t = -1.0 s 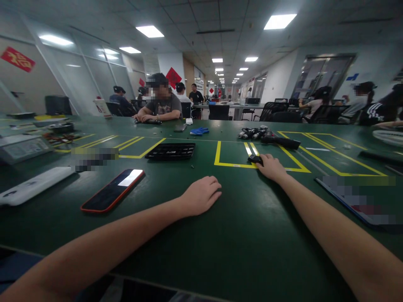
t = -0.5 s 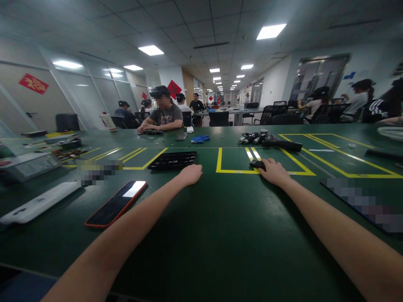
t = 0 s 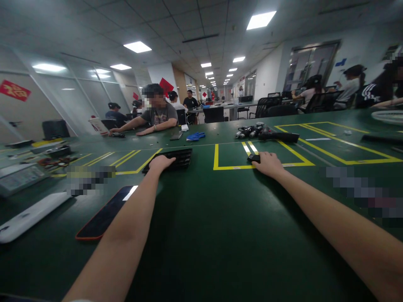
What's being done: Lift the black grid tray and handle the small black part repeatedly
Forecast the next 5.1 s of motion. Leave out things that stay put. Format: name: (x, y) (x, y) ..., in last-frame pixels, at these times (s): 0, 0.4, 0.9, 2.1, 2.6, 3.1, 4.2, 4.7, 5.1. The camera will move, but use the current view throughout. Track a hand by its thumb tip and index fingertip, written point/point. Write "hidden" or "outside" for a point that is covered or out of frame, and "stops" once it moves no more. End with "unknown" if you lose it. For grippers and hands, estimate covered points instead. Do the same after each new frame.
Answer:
black grid tray: (170, 159) (196, 158) (220, 166) (226, 168) (226, 168) (226, 168) hidden (163, 165) (163, 165)
small black part: (254, 159) (235, 162) (235, 170) hidden hidden hidden (253, 159) (260, 161) (254, 158)
left hand: (176, 160)/(169, 163) (195, 161)/(189, 163) (217, 169)/(215, 166) (214, 169)/(213, 169) (213, 167)/(210, 173) (208, 166)/(207, 167) unknown
right hand: (253, 161)/(259, 157) (236, 166)/(236, 158) (227, 176)/(222, 167) (224, 176)/(217, 173) (224, 177)/(218, 174) (225, 176)/(218, 173) (252, 162)/(255, 155) (211, 188)/(210, 179) (252, 160)/(253, 154)

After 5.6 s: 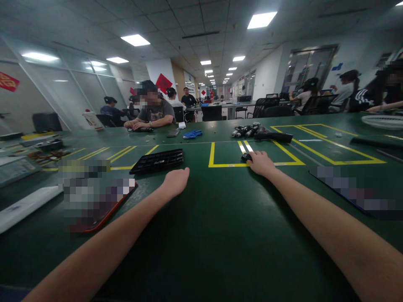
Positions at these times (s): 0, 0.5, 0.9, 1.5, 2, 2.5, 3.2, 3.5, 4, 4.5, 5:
black grid tray: (158, 161) (159, 160) (158, 162) (214, 160) (219, 172) (218, 171) (217, 171) (217, 171) (217, 170) (217, 170) (180, 154)
small black part: (246, 157) (247, 157) (246, 158) hidden hidden hidden hidden hidden hidden hidden (237, 153)
left hand: (189, 176)/(187, 177) (164, 153)/(162, 156) (168, 160)/(160, 163) (208, 163)/(203, 161) (208, 171)/(207, 164) (200, 170)/(199, 173) (204, 169)/(201, 176) (204, 171)/(202, 175) (204, 172)/(203, 173) (207, 174)/(204, 169) (181, 158)/(173, 161)
right hand: (248, 160)/(249, 156) (248, 160)/(248, 155) (247, 160)/(248, 156) (221, 171)/(216, 164) (216, 179)/(207, 173) (216, 177)/(208, 175) (217, 179)/(210, 178) (218, 178)/(210, 179) (217, 178)/(209, 178) (216, 179)/(209, 179) (238, 159)/(234, 147)

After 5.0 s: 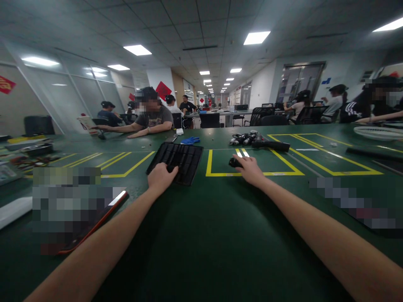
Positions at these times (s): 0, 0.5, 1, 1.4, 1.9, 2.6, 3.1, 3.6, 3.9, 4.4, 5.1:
black grid tray: (176, 163) (160, 167) (161, 168) (161, 168) (161, 168) (169, 171) (209, 171) (215, 179) stops
small black part: (236, 163) (247, 165) (259, 168) (249, 166) (248, 167) (249, 166) (226, 176) hidden hidden hidden hidden
left hand: (177, 167)/(169, 170) (165, 165)/(167, 160) (202, 188)/(206, 181) (203, 190)/(206, 184) (177, 172)/(181, 170) (169, 173)/(160, 176) (202, 174)/(199, 173) (208, 183)/(205, 178) (191, 179)/(191, 176) (196, 178)/(197, 178) (202, 176)/(197, 183)
right hand: (237, 168)/(233, 156) (244, 166)/(245, 157) (224, 177)/(222, 167) (250, 169)/(250, 164) (249, 169)/(249, 165) (249, 169)/(252, 164) (215, 180)/(211, 170) (213, 186)/(207, 181) (213, 186)/(206, 181) (213, 185)/(205, 181) (213, 186)/(206, 184)

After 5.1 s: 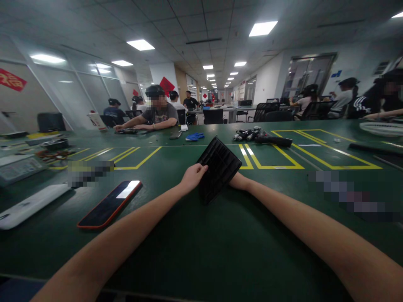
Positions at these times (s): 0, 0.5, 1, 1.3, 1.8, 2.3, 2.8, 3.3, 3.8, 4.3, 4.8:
black grid tray: (218, 169) (218, 170) (212, 165) (168, 155) (163, 161) (163, 161) (163, 161) (163, 161) (163, 160) (198, 158) (205, 169)
small black part: hidden hidden hidden (240, 159) (252, 162) (252, 162) (241, 161) (241, 161) (240, 159) (218, 163) (218, 169)
left hand: (207, 167)/(203, 174) (204, 169)/(201, 169) (204, 171)/(197, 167) (174, 158)/(164, 162) (181, 162)/(186, 157) (221, 198)/(223, 184) (221, 192)/(223, 180) (197, 173)/(199, 173) (170, 157)/(163, 160) (193, 160)/(187, 162) (203, 174)/(202, 165)
right hand: (217, 176)/(211, 175) (217, 177)/(210, 174) (219, 175)/(211, 168) (239, 163)/(240, 150) (219, 171)/(219, 158) (228, 166)/(224, 159) (244, 164)/(243, 158) (244, 164)/(243, 158) (242, 163)/(242, 157) (214, 169)/(214, 159) (215, 177)/(208, 166)

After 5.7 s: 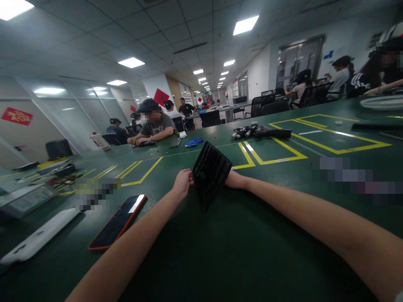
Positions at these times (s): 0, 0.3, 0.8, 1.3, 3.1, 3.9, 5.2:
black grid tray: (211, 174) (211, 173) (211, 173) (211, 173) (195, 169) (164, 176) (164, 176)
small black part: hidden hidden hidden hidden (221, 168) (256, 157) (248, 156)
right hand: (214, 180)/(209, 180) (215, 180)/(208, 179) (214, 180)/(208, 179) (214, 180)/(208, 180) (220, 174)/(212, 162) (211, 181)/(211, 172) (249, 159)/(251, 154)

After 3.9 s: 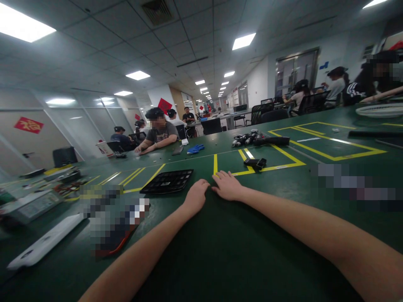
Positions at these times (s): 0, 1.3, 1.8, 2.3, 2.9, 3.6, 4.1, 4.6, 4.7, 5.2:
black grid tray: (168, 182) (168, 182) (170, 181) (202, 177) (209, 183) stops
small black part: (256, 164) (248, 163) (249, 163) (224, 173) hidden hidden hidden hidden hidden hidden
left hand: (201, 190)/(211, 186) (192, 184)/(196, 182) (172, 183)/(165, 189) (198, 179)/(195, 180) (206, 187)/(205, 182) (195, 181)/(195, 183) (200, 189)/(202, 189) (203, 185)/(203, 188) (203, 184)/(202, 189) (200, 184)/(198, 183)
right hand: (212, 187)/(212, 178) (249, 165)/(251, 161) (249, 165)/(252, 161) (221, 179)/(218, 170) (215, 193)/(208, 184) (213, 192)/(205, 187) (215, 191)/(207, 192) stops

